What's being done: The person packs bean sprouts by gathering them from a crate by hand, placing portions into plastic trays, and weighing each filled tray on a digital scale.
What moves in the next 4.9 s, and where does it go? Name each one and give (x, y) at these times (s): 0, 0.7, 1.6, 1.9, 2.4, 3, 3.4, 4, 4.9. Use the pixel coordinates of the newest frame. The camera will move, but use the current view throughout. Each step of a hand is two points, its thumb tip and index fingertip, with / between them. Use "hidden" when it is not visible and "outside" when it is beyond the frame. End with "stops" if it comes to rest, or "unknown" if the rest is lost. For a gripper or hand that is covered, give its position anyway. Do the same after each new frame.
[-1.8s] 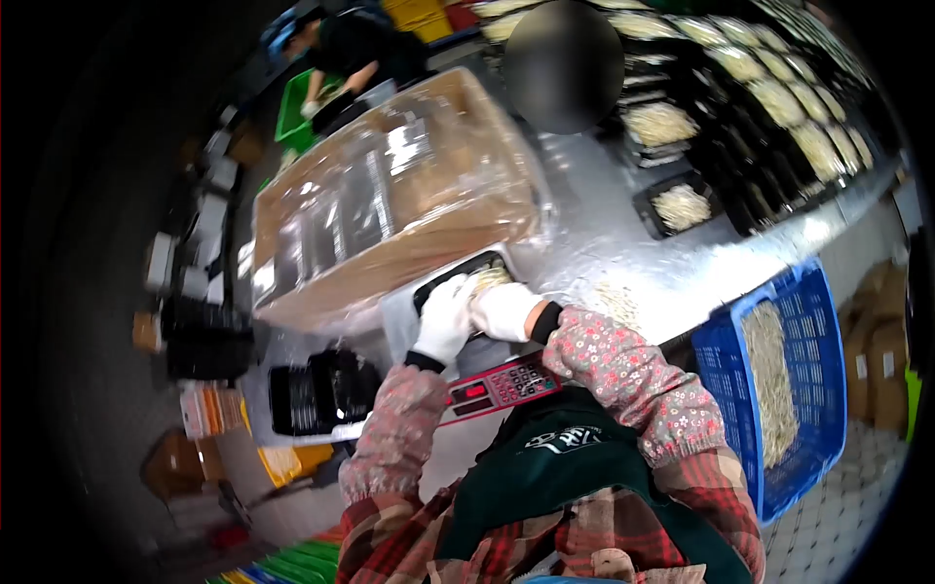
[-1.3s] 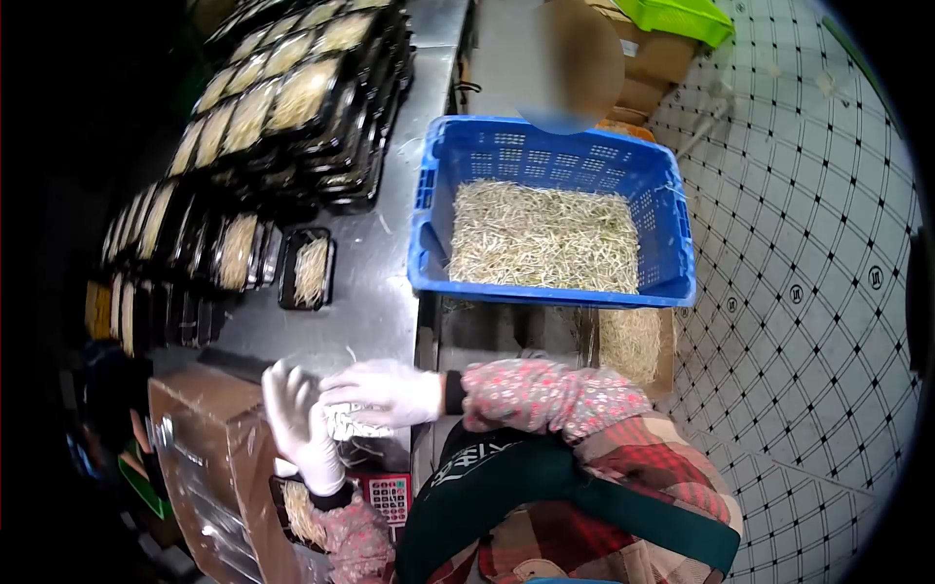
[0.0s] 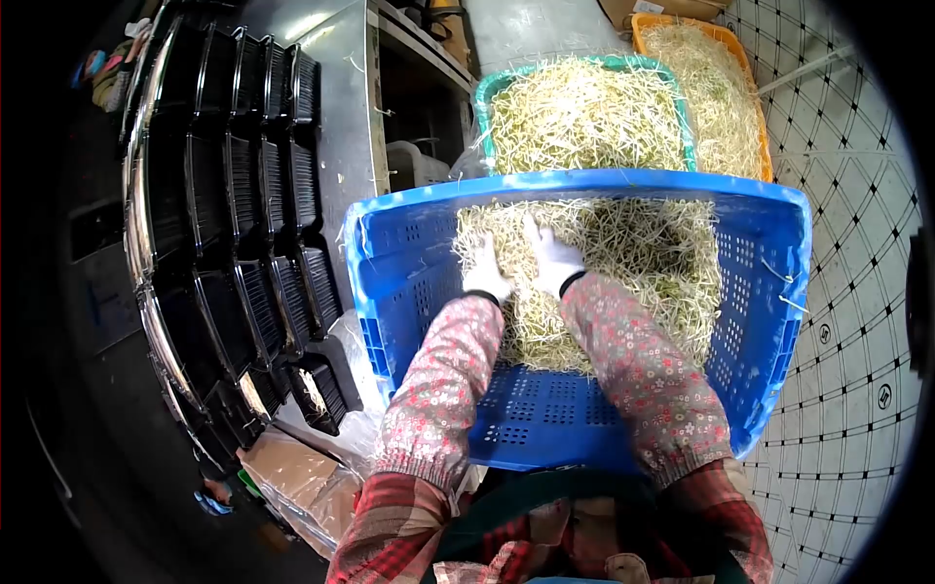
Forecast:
handful of bean sprouts: hidden hidden (563, 339) (579, 319) (612, 311) (577, 345) (592, 296) (583, 289) (564, 249)
left hand: (510, 271)/(498, 243) (539, 361)/(547, 350) (542, 361)/(559, 324) (554, 337)/(558, 314) (592, 340)/(596, 275) (550, 366)/(569, 335) (555, 312)/(547, 273) (523, 299)/(521, 271) (561, 284)/(553, 253)
right hand: (544, 271)/(530, 220) (567, 364)/(562, 355) (591, 336)/(564, 302) (600, 333)/(599, 310) (618, 327)/(625, 255) (611, 360)/(592, 351) (610, 304)/(611, 265) (633, 298)/(633, 256) (571, 266)/(574, 237)

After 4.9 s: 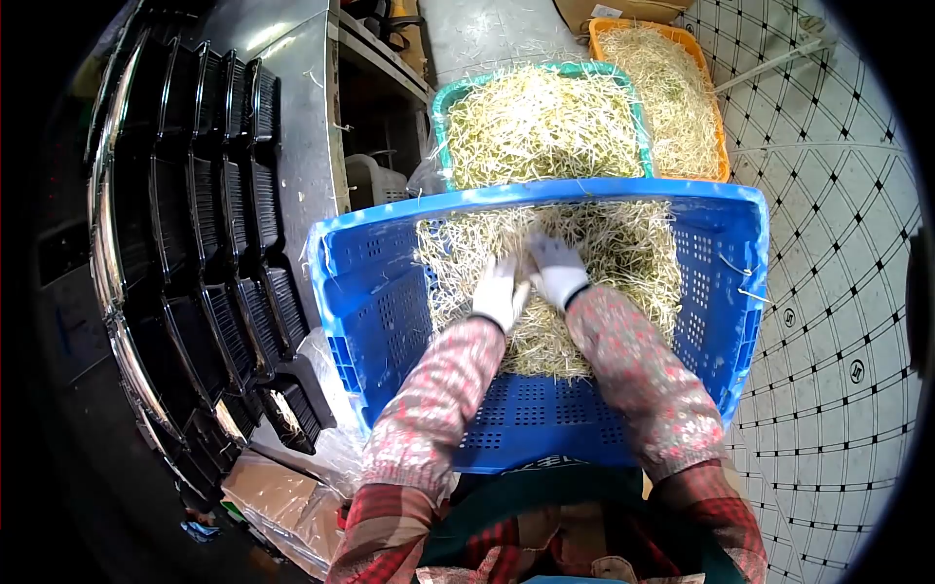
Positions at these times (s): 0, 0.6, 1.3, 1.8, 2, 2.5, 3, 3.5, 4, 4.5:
black plastic tray: hidden hidden hidden hidden hidden hidden (424, 574) (424, 574) outside (344, 524)
handful of bean sprouts: (523, 255) (555, 275) (543, 259) (541, 269) (529, 273) (514, 281) (541, 272) (496, 306) (437, 351) (324, 569)
left hand: (522, 290)/(512, 260) (497, 326)/(496, 302) (528, 283)/(526, 241) (507, 312)/(509, 270) (485, 334)/(474, 304) (447, 460)/(436, 446) (395, 552)/(378, 553) outside outside (369, 562)/(361, 565)
right hand: (531, 272)/(532, 243) (581, 279)/(583, 272) (569, 274)/(559, 243) (561, 270)/(567, 232) (538, 301)/(554, 232) (539, 293)/(537, 254) (554, 287)/(546, 259) (478, 348)/(477, 322) (443, 365)/(431, 336) (343, 579)/(311, 560)

